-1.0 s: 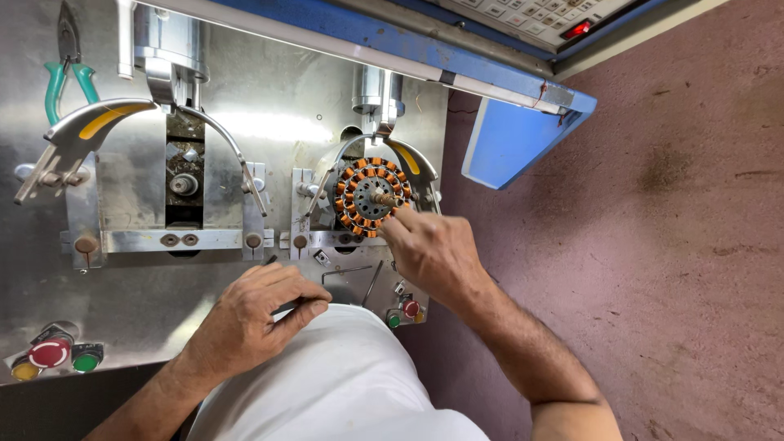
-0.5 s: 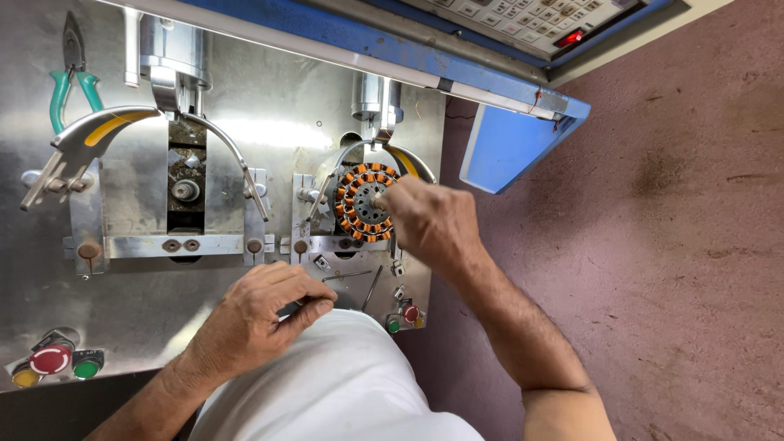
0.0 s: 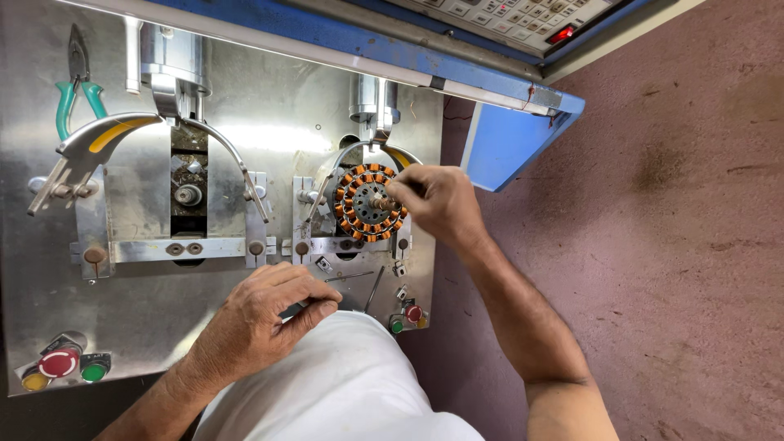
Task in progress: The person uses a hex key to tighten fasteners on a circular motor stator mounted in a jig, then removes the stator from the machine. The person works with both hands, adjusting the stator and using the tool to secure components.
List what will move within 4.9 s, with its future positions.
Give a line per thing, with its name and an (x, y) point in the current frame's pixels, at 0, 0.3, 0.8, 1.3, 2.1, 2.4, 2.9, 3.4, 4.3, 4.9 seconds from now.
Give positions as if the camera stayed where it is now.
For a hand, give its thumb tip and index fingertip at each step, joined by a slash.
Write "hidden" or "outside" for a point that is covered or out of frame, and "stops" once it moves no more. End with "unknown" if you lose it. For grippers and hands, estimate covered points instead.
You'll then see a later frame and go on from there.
medium steel hex key: (374, 289) (374, 289) (374, 289) (374, 289) (389, 271) (385, 249) (384, 231) (395, 223) hidden hidden
left hand: (331, 313)/(328, 306) (330, 312)/(326, 307) (357, 340)/(352, 330) (305, 336)/(303, 324) (356, 231)/(354, 220) (361, 217)/(355, 200) (357, 210)/(353, 204) (367, 211)/(359, 202) (359, 212)/(355, 205) (360, 210)/(354, 207)
right hand: (393, 184)/(396, 190) (402, 217)/(402, 221) (393, 260)/(390, 247) (355, 315)/(362, 307) (388, 290)/(388, 278) (386, 264)/(378, 261) (388, 240)/(380, 231) (399, 230)/(391, 223) (391, 223)/(394, 236) (389, 221)/(392, 237)

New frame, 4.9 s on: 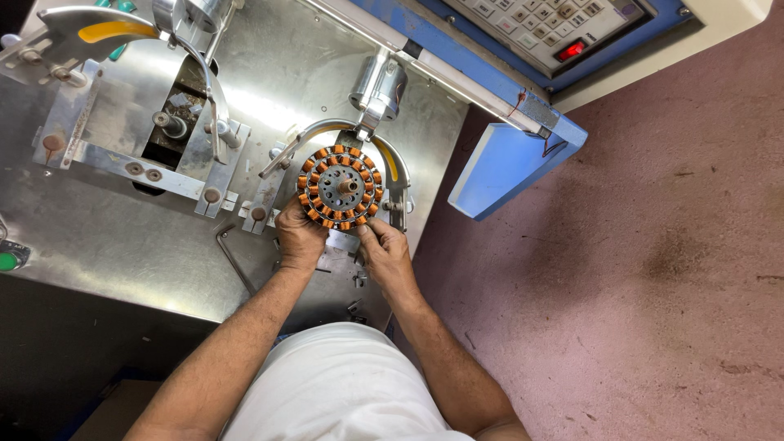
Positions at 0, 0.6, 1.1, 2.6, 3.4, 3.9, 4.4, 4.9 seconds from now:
circular motor stator with copper windings: (339, 187) (339, 186) (339, 186) (340, 185) (349, 165) (268, 295) (199, 376) (172, 402)
medium steel hex key: hidden hidden (364, 239) (312, 291) (312, 291) hidden hidden hidden
left hand: (334, 205)/(328, 200) (343, 216)/(343, 206) (341, 213)/(339, 199) (324, 208)/(320, 197) (297, 207)/(323, 179) (251, 288)/(285, 232) (203, 376)/(234, 298) (177, 420)/(209, 334)
right hand: (360, 226)/(358, 244) (359, 224)/(352, 236) (354, 249)/(347, 256) (346, 191)/(356, 184) (438, 209)/(431, 195) (362, 290)/(345, 277) (266, 373)/(278, 325) (239, 402)/(258, 353)

